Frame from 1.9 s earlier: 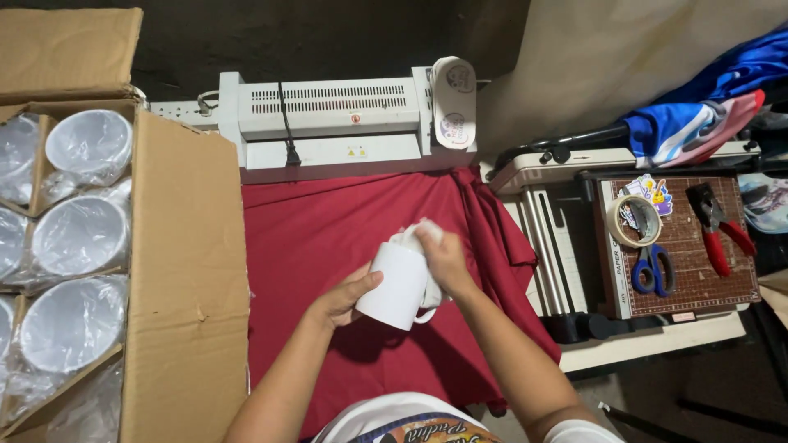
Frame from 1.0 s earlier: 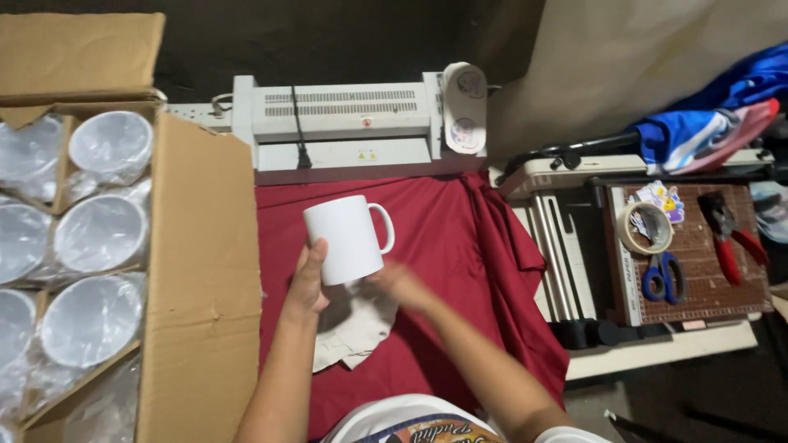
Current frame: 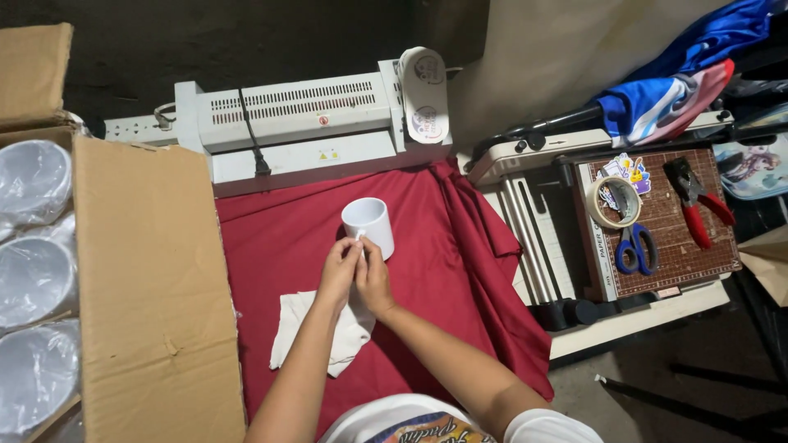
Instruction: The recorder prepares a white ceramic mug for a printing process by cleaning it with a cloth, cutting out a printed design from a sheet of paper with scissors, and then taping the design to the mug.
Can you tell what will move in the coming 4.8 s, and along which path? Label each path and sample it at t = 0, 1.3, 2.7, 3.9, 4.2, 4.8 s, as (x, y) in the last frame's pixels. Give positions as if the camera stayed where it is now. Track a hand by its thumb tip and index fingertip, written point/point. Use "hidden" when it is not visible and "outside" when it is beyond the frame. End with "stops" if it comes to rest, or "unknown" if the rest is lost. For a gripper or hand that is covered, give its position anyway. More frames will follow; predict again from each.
white ceramic mug: (368, 228) (355, 235) (347, 259) (347, 259) (347, 259) (350, 240)
oblong printed design paper: hidden (428, 92) (367, 212) (381, 254) (393, 235) (414, 238)
left hand: (357, 243)/(360, 241) (327, 260)/(326, 253) (364, 234)/(367, 232) (358, 251)/(360, 246) (316, 240)/(318, 230) (341, 250)/(344, 249)
right hand: (360, 256)/(363, 237) (412, 139)/(426, 124) (441, 211)/(433, 216) (433, 209)/(428, 208) (458, 198)/(453, 197) (470, 211)/(467, 209)

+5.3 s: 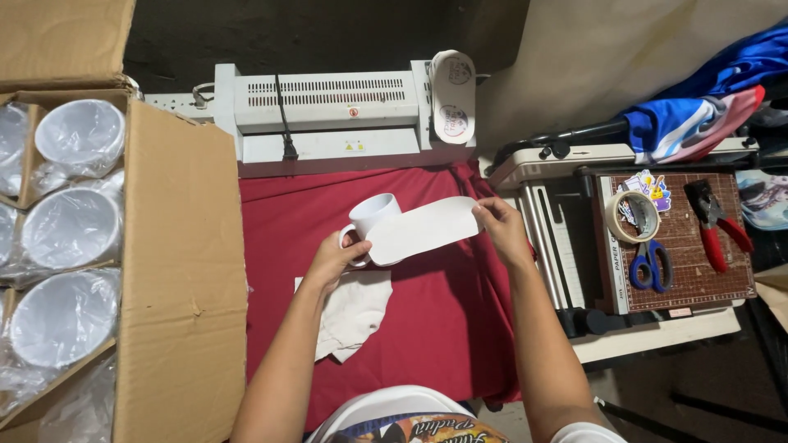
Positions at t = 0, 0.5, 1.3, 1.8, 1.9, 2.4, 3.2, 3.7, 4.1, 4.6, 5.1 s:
white ceramic mug: (374, 218) (400, 230) (379, 227) (364, 234) (368, 232) (367, 239) stops
oblong printed design paper: (422, 229) (427, 236) (416, 228) (435, 197) (425, 212) (414, 226) stops
roll of masking tape: (632, 217) (632, 217) (632, 217) (632, 217) (632, 217) (632, 217) (412, 218) (389, 235) (391, 230) (434, 256) (465, 256)
left hand: (369, 242)/(350, 244) (378, 252)/(374, 238) (368, 255)/(360, 230) (354, 256)/(343, 235) (355, 255)/(347, 244) (353, 258)/(341, 265) (424, 259)/(427, 236) (406, 272)/(403, 257) (405, 254)/(402, 235) (444, 244)/(451, 240) (479, 240)/(480, 240)
right hand: (476, 208)/(472, 207) (466, 192)/(464, 188) (458, 195)/(456, 192) (472, 226)/(470, 222) (456, 248)/(454, 240) (588, 228)/(598, 221) (451, 253)/(442, 239) (421, 240)/(422, 223) (425, 242)/(426, 240) (586, 209)/(593, 199) (654, 277)/(670, 268)

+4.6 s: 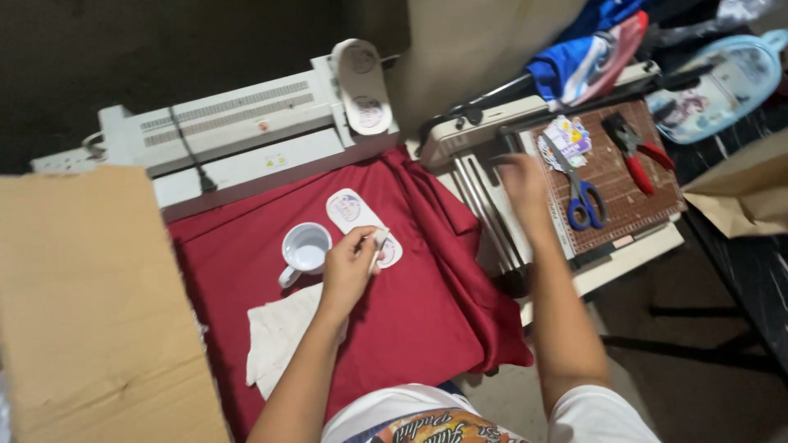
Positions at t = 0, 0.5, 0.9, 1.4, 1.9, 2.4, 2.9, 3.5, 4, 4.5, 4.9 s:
roll of masking tape: (376, 250) (406, 241) (428, 252) (465, 255) (509, 229) (488, 236) (381, 252) (346, 285) (354, 284) stops
blue-handled scissors: (576, 186) (582, 185) (583, 190) (588, 191) (621, 190) (564, 156) (397, 206) (379, 221) (423, 239) (430, 232) (431, 232)
left hand: (374, 238)/(382, 232) (407, 225)/(409, 224) (433, 233)/(437, 229) (469, 228)/(464, 225) (525, 191)/(531, 177) (497, 213)/(502, 195) (386, 257)/(369, 241) (329, 277)/(326, 252) (340, 274)/(331, 246) (349, 275)/(342, 247) (350, 273)/(344, 245)
right hand: (505, 169)/(509, 158) (587, 215)/(599, 203) (586, 218)/(596, 200) (587, 217)/(596, 201) (622, 229)/(620, 210) (522, 204)/(524, 186) (390, 248)/(392, 229) (402, 255)/(406, 227) (466, 280)/(457, 232) (468, 263)/(466, 226) (469, 260)/(462, 230)

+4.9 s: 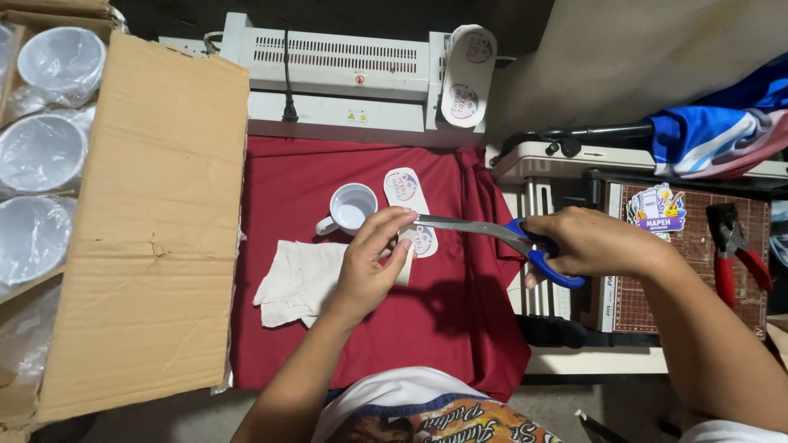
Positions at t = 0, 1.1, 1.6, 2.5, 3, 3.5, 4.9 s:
roll of masking tape: (403, 258) (397, 259) (398, 249) (407, 249) (398, 208) (410, 195) (407, 251)
blue-handled scissors: (505, 235) (507, 235) (507, 232) (510, 223) (518, 216) (520, 219) (440, 198)
left hand: (409, 244)/(416, 216) (410, 243)/(410, 206) (416, 230)/(419, 220) (414, 220)/(416, 204) (417, 203)/(423, 191) (429, 194)/(427, 191) (407, 230)/(413, 204)
right hand: (525, 280)/(528, 249) (531, 275)/(534, 246) (549, 267)/(536, 231) (561, 249)/(540, 215) (555, 251)/(564, 222) (559, 248)/(568, 228) (418, 208)/(430, 188)

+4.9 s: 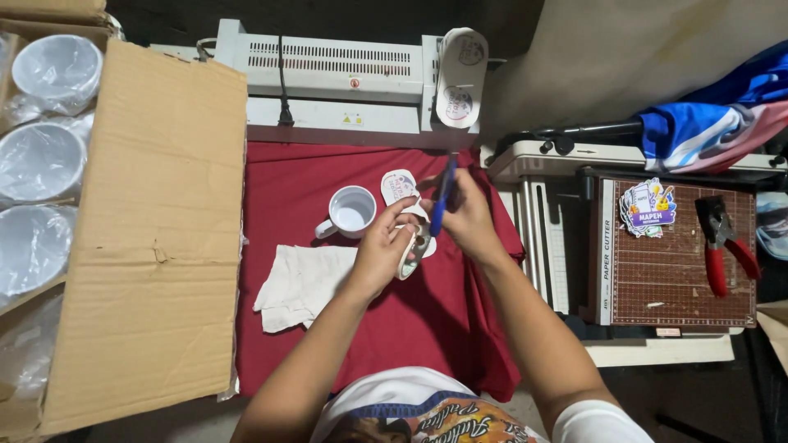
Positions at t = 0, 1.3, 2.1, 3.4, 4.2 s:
roll of masking tape: (411, 247) (356, 256) (384, 247) (371, 241) (377, 244)
blue-handled scissors: (443, 194) (369, 170) (413, 198) (465, 216) (460, 215)
left hand: (411, 227)/(416, 201) (352, 242)/(341, 214) (380, 224)/(375, 202) (369, 210)/(372, 205) (372, 207)/(381, 203)
right hand: (421, 205)/(433, 184) (375, 190)/(380, 177) (395, 212)/(402, 200) (472, 262)/(489, 227) (493, 238)/(476, 207)

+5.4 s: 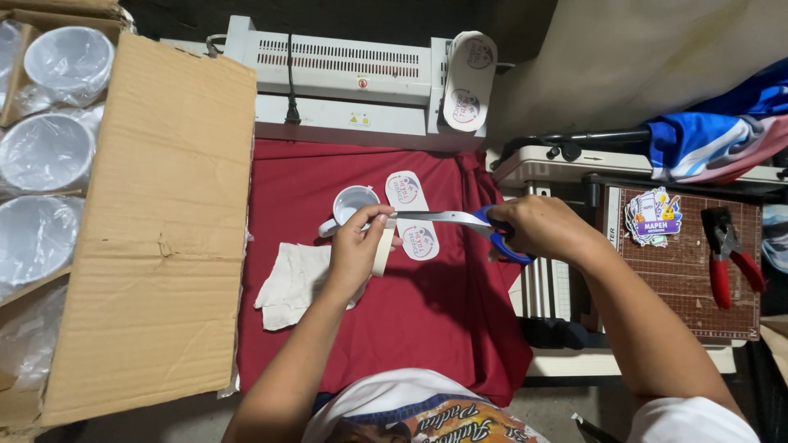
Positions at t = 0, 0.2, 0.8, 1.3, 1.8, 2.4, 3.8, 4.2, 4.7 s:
oblong printed design paper: (411, 215) (411, 215) (411, 215) (411, 215) (411, 215) (411, 215) (411, 215) (400, 212) (386, 194)
roll of masking tape: (383, 247) (383, 248) (405, 240) (407, 254) (405, 263) (381, 266) (387, 273) stops
blue-handled scissors: (469, 221) (468, 219) (520, 229) (446, 234) (442, 257) stops
left hand: (383, 217)/(393, 211) (383, 220)/(393, 214) (398, 217)/(392, 188) (401, 236)/(400, 204) (400, 248)/(403, 217) (405, 270)/(415, 253) (355, 257)/(350, 235) (329, 245)/(310, 223) (321, 237)/(306, 219)
right hand: (501, 245)/(491, 223) (495, 250)/(489, 216) (523, 258)/(530, 239) (440, 261)/(456, 245) (406, 224)/(402, 221) (387, 198)/(390, 197) (384, 172)/(383, 173) (399, 198)/(402, 158) (390, 208)/(407, 165)

